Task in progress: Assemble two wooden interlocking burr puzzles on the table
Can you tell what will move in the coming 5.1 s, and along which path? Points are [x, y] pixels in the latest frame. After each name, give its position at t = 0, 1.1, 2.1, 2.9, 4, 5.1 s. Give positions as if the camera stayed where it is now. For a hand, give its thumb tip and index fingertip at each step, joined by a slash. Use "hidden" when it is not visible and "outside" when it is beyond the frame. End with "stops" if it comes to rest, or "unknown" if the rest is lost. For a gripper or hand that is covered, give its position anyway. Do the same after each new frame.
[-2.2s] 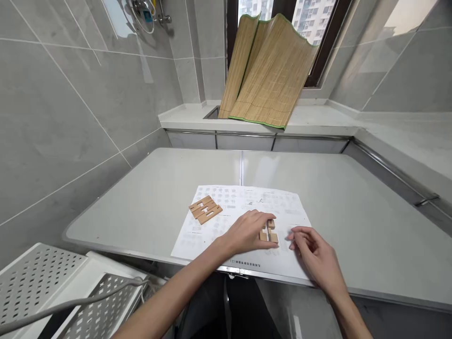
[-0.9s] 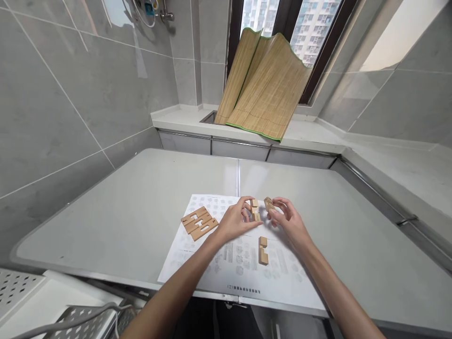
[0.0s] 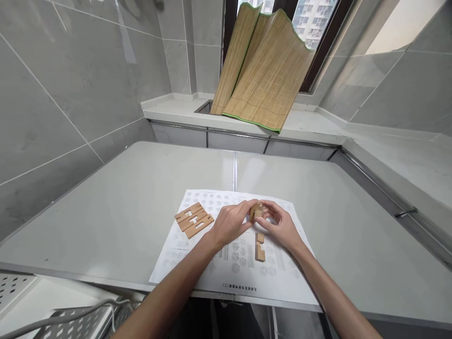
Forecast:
light notched wooden block: [254, 213] [258, 215] [249, 201] [253, 204] [257, 210] [258, 209]
notched wooden block with dark end: [259, 210] [256, 208] [247, 197] [251, 203] [257, 208] [258, 206]
light notched wooden block: [260, 248] [260, 248] [261, 223] [260, 211] [261, 212] [256, 213]
left hand: [252, 218]/[257, 203] [267, 233]/[260, 204] [259, 212]/[246, 192] [262, 220]/[253, 197] [254, 210]/[257, 200] [267, 226]/[260, 198]
right hand: [256, 217]/[257, 204] [265, 209]/[264, 218] [253, 226]/[262, 219] [263, 214]/[261, 211] [266, 211]/[263, 207] [274, 205]/[265, 202]

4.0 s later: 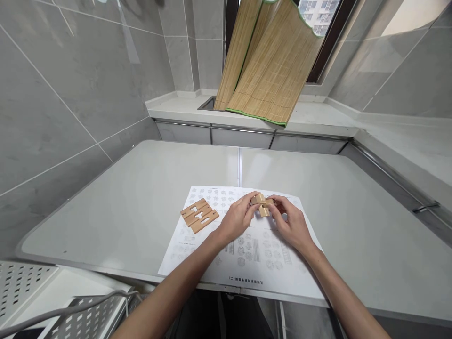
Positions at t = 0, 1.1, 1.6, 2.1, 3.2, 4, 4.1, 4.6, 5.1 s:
light notched wooden block: [262, 204] [263, 204] [267, 207] [268, 207] hidden [291, 197] stops
notched wooden block with dark end: [261, 202] [262, 201] [267, 206] [267, 205] [292, 196] stops
light notched wooden block: [266, 207] [260, 208] hidden hidden hidden [287, 200] stops
flat slotted wooden slat: [194, 208] [194, 208] [194, 208] [194, 208] [198, 208] [236, 206] [236, 205] [235, 197] [238, 191]
flat slotted wooden slat: [200, 216] [200, 216] [200, 216] [200, 216] [203, 215] [240, 218] [242, 217] [242, 235] [242, 235]
flat slotted wooden slat: [205, 222] [205, 222] [205, 222] [205, 222] [210, 221] [245, 224] [246, 224] [247, 226] [253, 218]
left hand: [258, 204]/[261, 195] [271, 221]/[265, 193] [273, 224]/[269, 195] [271, 222]/[267, 193] [208, 216]/[203, 203] [242, 220]/[234, 201] [236, 207]/[231, 202] [234, 197]/[231, 205] [232, 191]/[237, 199]
right hand: [270, 205]/[268, 202] [279, 200]/[270, 197] [274, 200]/[275, 217] [275, 199]/[276, 219] [288, 200]/[290, 201] [255, 227]/[253, 219] [254, 229]/[251, 220] [250, 230]/[253, 224] [253, 222]/[258, 222]

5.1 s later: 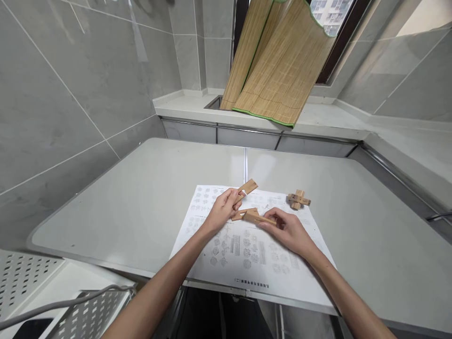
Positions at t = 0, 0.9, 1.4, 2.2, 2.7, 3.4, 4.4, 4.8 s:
flat slotted wooden slat: [245, 191] [262, 209] [264, 207] [262, 209] [260, 210] [261, 208] [258, 215] [221, 218]
flat slotted wooden slat: [259, 219] [272, 203] [273, 201] [269, 203] [266, 204] [263, 209] [260, 213] [222, 218]
left hand: [239, 191]/[244, 199] [265, 215]/[265, 219] [265, 213]/[264, 219] [266, 215]/[267, 219] [264, 213]/[265, 220] [264, 212]/[265, 219] [266, 225]/[259, 230] [225, 227]/[221, 232]
right hand: [260, 223]/[265, 223] [273, 210]/[268, 197] [276, 211]/[270, 195] [275, 215]/[268, 197] [273, 218]/[266, 199] [268, 220]/[260, 202] [267, 222]/[257, 210] [264, 227]/[255, 216]

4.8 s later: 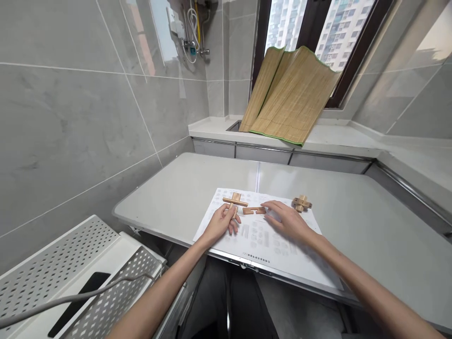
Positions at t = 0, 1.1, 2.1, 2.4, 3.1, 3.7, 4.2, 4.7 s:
flat slotted wooden slat: [234, 202] [236, 207] [235, 208] [233, 207] [233, 207] [233, 208] [236, 210] [240, 211]
flat slotted wooden slat: [254, 210] [273, 213] [244, 206] [241, 204] [237, 204] [235, 206] [233, 213] [238, 213]
flat slotted wooden slat: [235, 202] [236, 207] [233, 206] [231, 204] [231, 205] [232, 210] [237, 214] [242, 215]
left hand: [237, 206]/[234, 213] [237, 212]/[238, 218] [233, 208]/[239, 215] [230, 207]/[235, 214] [229, 207]/[234, 214] [238, 215]/[239, 223] [240, 218]/[244, 230] [241, 219]/[236, 235]
right hand: [268, 216]/[261, 208] [275, 206]/[274, 207] [252, 210]/[246, 202] [246, 206]/[241, 201] [242, 205]/[241, 206] [239, 209]/[238, 207] [241, 215]/[239, 215] [245, 217]/[244, 217]

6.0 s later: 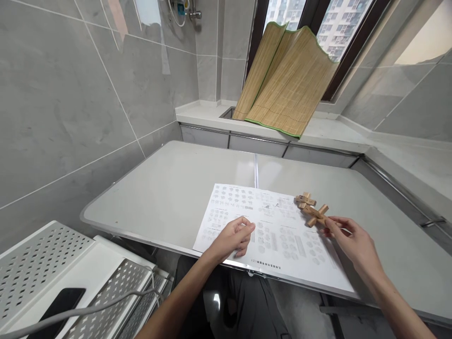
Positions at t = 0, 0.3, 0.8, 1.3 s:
left hand: [258, 225]/[247, 231] [258, 225]/[247, 232] [256, 223]/[246, 228] [214, 213]/[208, 219]
right hand: [325, 220]/[327, 221] [331, 223]/[332, 223] [319, 234]/[315, 237] [313, 236]/[310, 241]

